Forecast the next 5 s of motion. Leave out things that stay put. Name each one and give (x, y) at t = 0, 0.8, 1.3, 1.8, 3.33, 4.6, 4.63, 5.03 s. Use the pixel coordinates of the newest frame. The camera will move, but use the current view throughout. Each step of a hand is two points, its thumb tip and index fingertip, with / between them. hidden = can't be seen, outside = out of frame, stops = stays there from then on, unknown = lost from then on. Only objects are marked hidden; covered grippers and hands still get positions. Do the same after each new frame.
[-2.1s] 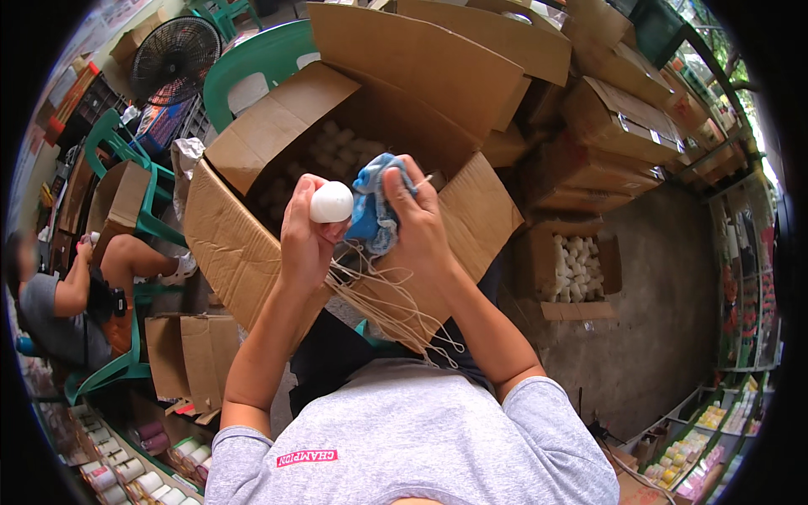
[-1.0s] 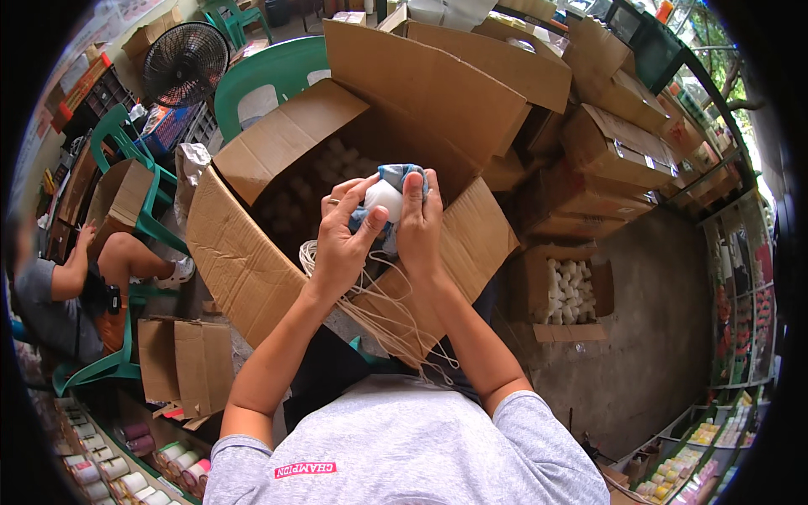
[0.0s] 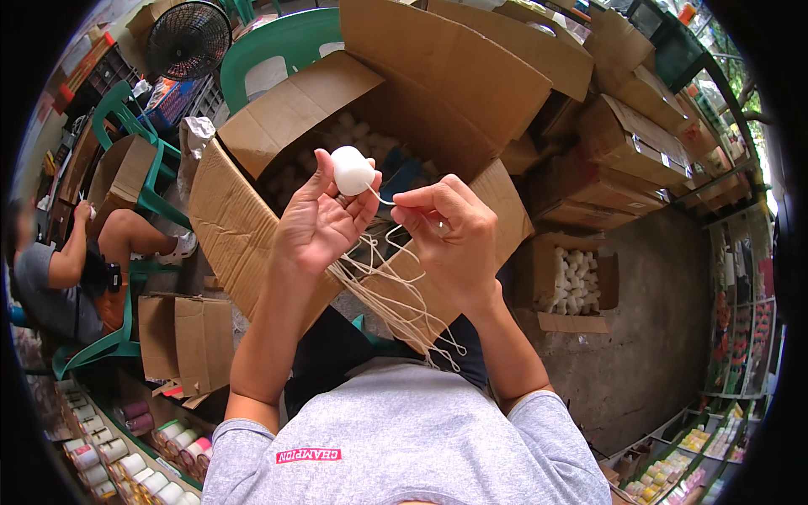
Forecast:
small white candle: (351, 170) (351, 173) (355, 177) (358, 178) (352, 180) (369, 198) (372, 200) (357, 208)
long white wick string: (396, 230) (397, 240) (398, 241) (393, 242) (394, 249) (377, 237) (375, 244) (369, 245)
left hand: (314, 150)/(355, 162) (314, 155)/(345, 161) (317, 157)/(348, 163) (324, 167)/(344, 164) (327, 180)/(330, 165) (386, 211)/(343, 158) (390, 215)/(348, 158) (370, 211)/(359, 189)
right hand: (400, 212)/(401, 196) (399, 200)/(407, 196) (403, 197)/(409, 195) (395, 198)/(406, 190) (390, 197)/(397, 184) (401, 192)/(389, 168) (399, 193)/(383, 171) (398, 160)/(404, 157)

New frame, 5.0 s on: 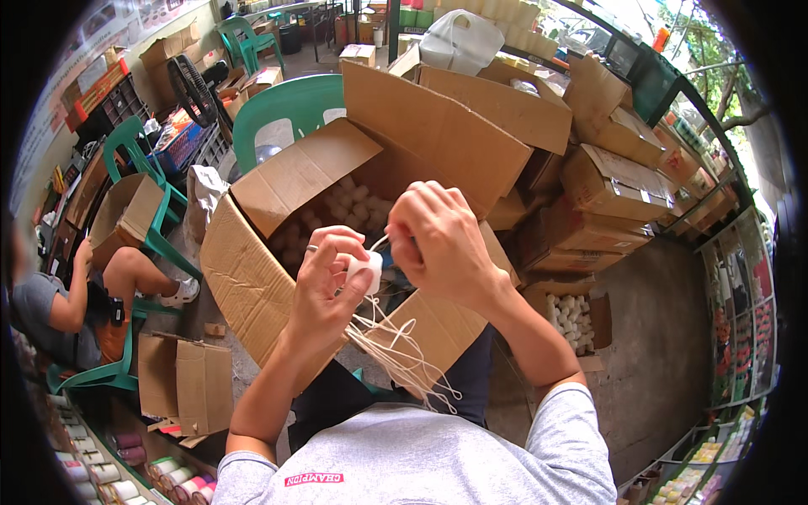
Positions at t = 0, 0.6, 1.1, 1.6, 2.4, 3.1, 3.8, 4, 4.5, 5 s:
small white candle: (365, 271) (378, 294) (367, 277) (362, 284) (382, 300) (361, 226) (313, 242) (320, 246) (347, 265) (367, 263)
blue and grey cloth: (399, 237) (399, 237) (399, 237) (399, 237) (399, 237) (391, 250) (386, 258) (353, 277) (370, 274) (370, 274)
long white wick string: (375, 303) (384, 321) (377, 308) (378, 311) (386, 319) (375, 301) (350, 291) (353, 303) (358, 305) (371, 307)
left hand: (376, 274)/(366, 255) (380, 261)/(380, 263) (377, 264)/(371, 261) (385, 269)/(376, 265) (382, 266)/(382, 254) (327, 211)/(350, 192) (298, 238)/(327, 233) (308, 245)/(332, 238) (345, 269)/(359, 251) (370, 267)/(377, 257)
right hand: (400, 232)/(404, 230) (398, 274)/(396, 270) (386, 266)/(386, 262) (388, 261)/(386, 267) (390, 274)/(394, 269) (372, 253)/(375, 241) (395, 267)/(391, 251) (356, 277)/(341, 270) (395, 256)/(398, 251) (414, 229)/(431, 167)

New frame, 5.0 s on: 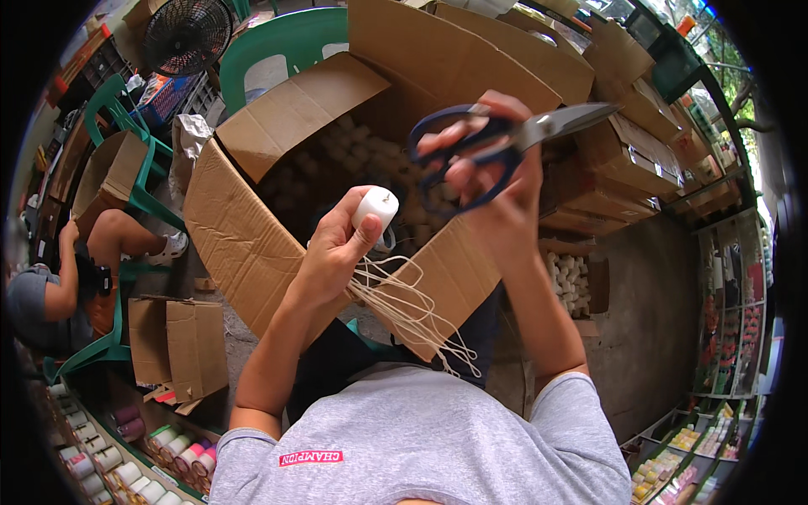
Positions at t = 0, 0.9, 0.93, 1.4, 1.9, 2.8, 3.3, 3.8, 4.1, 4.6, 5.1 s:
small white candle: (375, 210) (375, 226) (374, 221) (308, 163) (336, 202) hidden hidden hidden hidden hidden hidden
small white candle: hidden hidden hidden hidden hidden hidden hidden hidden hidden (367, 164) (395, 163)
blue and grey cloth: (377, 222) (377, 222) (377, 222) (377, 222) (377, 222) (377, 222) (377, 222) (377, 222) (377, 217) (397, 188) (418, 168)
blue-handled scissors: (508, 139) (527, 203) (541, 208) (393, 285) (391, 274) (585, 303) (424, 171) (431, 178) (435, 181) hidden hidden
long white wick string: (379, 261) (391, 263) (391, 259) (396, 246) (365, 245) (353, 249) (364, 221) (427, 227) (409, 257) (421, 241) (416, 241)
left hand: (380, 214)/(386, 202) (387, 233)/(379, 205) (387, 231)/(380, 204) (302, 173)/(321, 138) (323, 222)/(337, 172) (310, 193)/(319, 208) (356, 141)/(361, 136) (373, 148)/(368, 154) (360, 176)/(352, 175) (366, 147)/(367, 156) (383, 143)/(377, 149)
right hand: (444, 170)/(465, 100) (466, 228)/(512, 155) (486, 226)/(537, 150) (421, 292)/(364, 283) (419, 274)/(365, 282) (607, 288)/(594, 285) (406, 171)/(410, 160) (392, 192)/(383, 191) (384, 234)/(350, 216) (408, 194)/(388, 182) (398, 168)/(397, 141)

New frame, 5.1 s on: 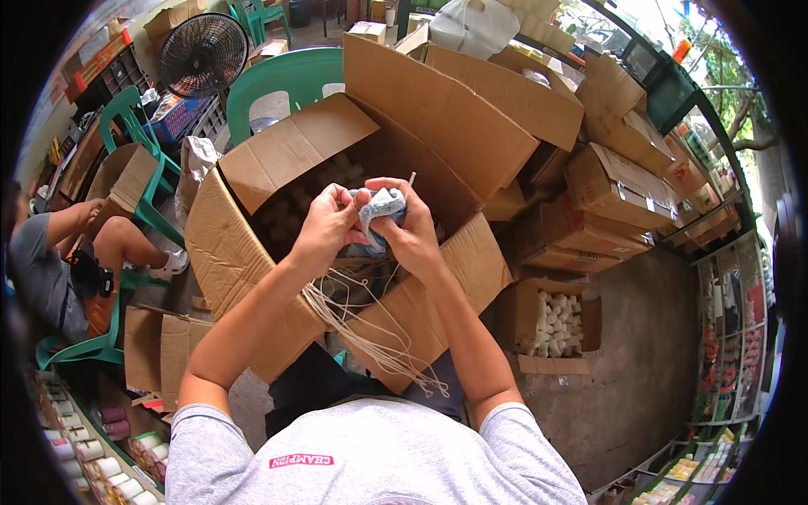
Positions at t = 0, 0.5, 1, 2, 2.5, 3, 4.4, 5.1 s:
small white candle: (379, 204) (413, 206) hidden hidden (411, 234) (401, 253) (345, 249) (341, 242)
blue and grey cloth: (380, 215) (377, 211) (401, 215) (392, 226) (393, 245) (403, 241) (382, 260) (362, 265)
long white wick string: (389, 280) (402, 271) (381, 293) stops
left hand: (362, 188)/(360, 192) (353, 220)/(356, 208) (401, 209)/(387, 209) (392, 211)/(374, 210) (383, 253)/(390, 196) (399, 267)/(411, 233) (321, 234)/(340, 225) (331, 196)/(343, 208)
right hand: (374, 212)/(375, 186) (437, 185)/(413, 189) (434, 205)/(433, 196) (424, 215)/(424, 210) (423, 207)/(411, 204) (406, 209)/(411, 213) (403, 244)/(416, 202) (382, 254)/(389, 251)

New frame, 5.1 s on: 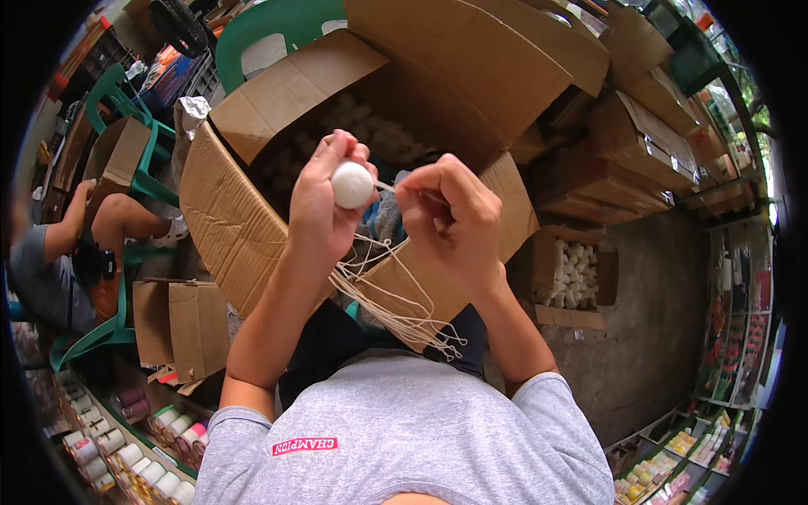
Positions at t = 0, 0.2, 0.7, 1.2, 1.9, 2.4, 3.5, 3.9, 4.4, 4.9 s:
small white candle: (352, 184) (349, 180) (349, 183) (365, 176) (376, 173) (375, 193) (378, 216) (379, 215) (368, 207) (383, 230)
left hand: (339, 132)/(353, 145) (322, 130)/(340, 145) (320, 134)/(334, 147) (351, 158)/(349, 128) (376, 188)/(360, 137) (379, 199)/(383, 158) (384, 189)/(384, 184) (386, 188)/(378, 185) (386, 181)/(380, 176) (393, 184)/(398, 178)
right hand: (403, 197)/(411, 194) (394, 209)/(407, 206) (391, 205)/(402, 208) (404, 189)/(408, 183) (401, 194)/(423, 182) (425, 181)/(415, 162) (404, 192)/(408, 186) (393, 192)/(397, 188) (390, 187)/(395, 192) (397, 196)/(401, 201)

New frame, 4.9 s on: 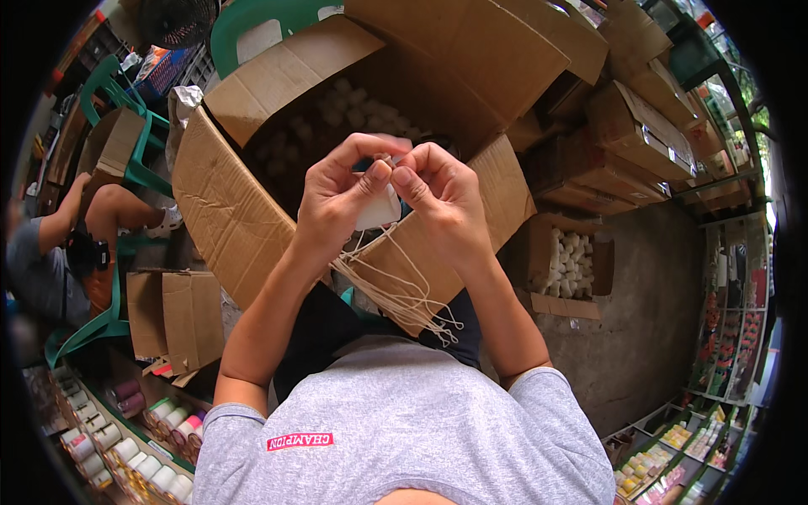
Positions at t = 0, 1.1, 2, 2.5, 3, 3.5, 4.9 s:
small white candle: (377, 206) (358, 130) (380, 181) (380, 189) (352, 153) (308, 109) hidden
blue-handled scissors: hidden hidden (525, 127) (526, 157) (493, 141) (371, 178) hidden
long white wick string: (386, 235) (375, 213) (389, 227) (390, 234) (382, 223) (381, 159) (361, 213)
left hand: (387, 158)/(393, 153) (364, 138)/(377, 116) (392, 189)/(390, 172) (390, 199)/(389, 176) (355, 161)/(364, 138) (298, 129)/(317, 87) (321, 157)/(318, 166)
right hand: (392, 172)/(396, 177) (422, 156)/(423, 146) (477, 162)/(480, 108) (456, 181)/(474, 139) (427, 178)/(436, 142) (410, 172)/(354, 222) (408, 120)/(396, 113)

